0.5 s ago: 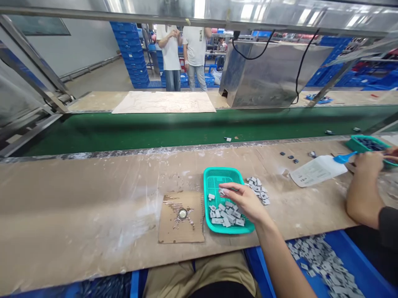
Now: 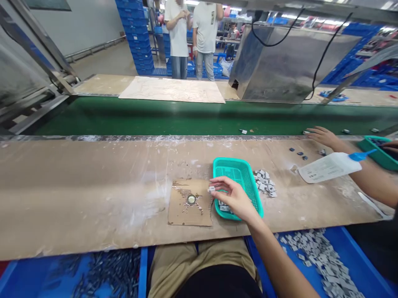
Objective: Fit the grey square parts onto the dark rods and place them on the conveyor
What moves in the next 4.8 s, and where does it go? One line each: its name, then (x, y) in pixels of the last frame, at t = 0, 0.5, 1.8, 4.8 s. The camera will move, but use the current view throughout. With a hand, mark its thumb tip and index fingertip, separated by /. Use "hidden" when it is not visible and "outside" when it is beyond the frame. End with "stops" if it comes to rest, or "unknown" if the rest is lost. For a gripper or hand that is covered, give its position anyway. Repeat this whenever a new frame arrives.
dark blue rod: hidden hidden (199, 196) (229, 125)
grey square part: (212, 190) (190, 200) (206, 201) (230, 126)
right hand: (212, 192)/(210, 183) (195, 202)/(187, 200) (206, 204)/(214, 199) (222, 190)/(219, 185)

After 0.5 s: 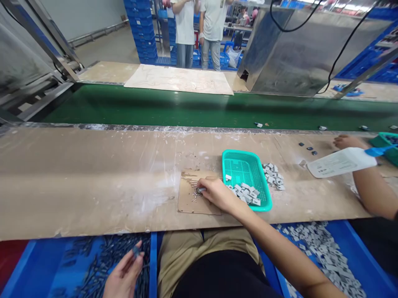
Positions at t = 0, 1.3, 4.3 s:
dark blue rod: hidden (207, 186) (242, 116)
grey square part: (201, 190) (221, 189) (242, 117)
right hand: (205, 191)/(197, 190) (220, 192)/(227, 188) (231, 181)/(227, 177)

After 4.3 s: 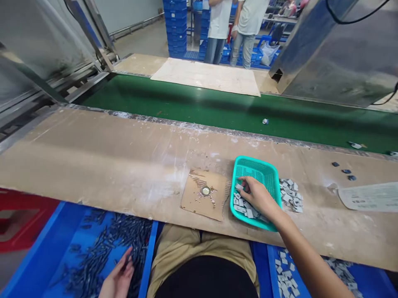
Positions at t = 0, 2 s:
grey square part: (239, 188) (295, 161)
left hand: (127, 260)/(128, 252) (249, 181)/(244, 182)
right hand: (240, 188)/(237, 183) (283, 174)/(281, 167)

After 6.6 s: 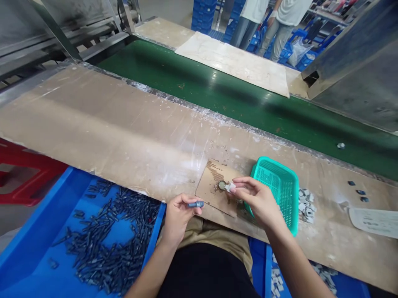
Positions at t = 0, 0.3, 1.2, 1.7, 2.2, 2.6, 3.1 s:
dark blue rod: (196, 204) (216, 222) (234, 210) (320, 130) stops
grey square part: (231, 187) (242, 213) (271, 210) (321, 131) stops
dark blue rod: hidden hidden hidden hidden (157, 231) (169, 228) (174, 219)
grey square part: hidden hidden hidden hidden hidden (292, 196) (251, 188)
left hand: (202, 206)/(195, 207) (212, 215)/(218, 222) (229, 220)/(241, 219) unknown
right hand: (231, 189)/(232, 183) (239, 214)/(238, 204) (249, 205)/(256, 199) (298, 126)/(295, 128) (266, 199)/(261, 189) (264, 194)/(256, 187) (235, 186)/(227, 182)

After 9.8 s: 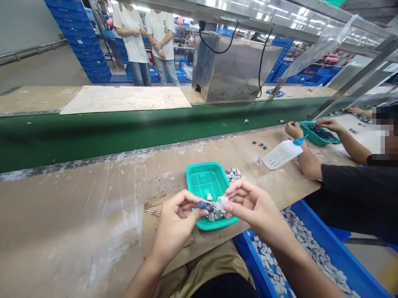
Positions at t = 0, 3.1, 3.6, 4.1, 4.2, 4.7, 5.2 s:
dark blue rod: (206, 206) (221, 127) stops
grey square part: (222, 204) (221, 129) stops
dark blue rod: hidden hidden hidden (125, 296) (148, 266) (169, 245) (182, 239)
grey square part: hidden (209, 185) (216, 181) (192, 201) (184, 208) (165, 227) (161, 239)
right hand: (222, 207)/(227, 197) (207, 191)/(204, 183) (218, 179)/(214, 175) (193, 202)/(188, 195) (183, 211)/(180, 201) (171, 226)/(167, 227) (164, 245)/(158, 235)

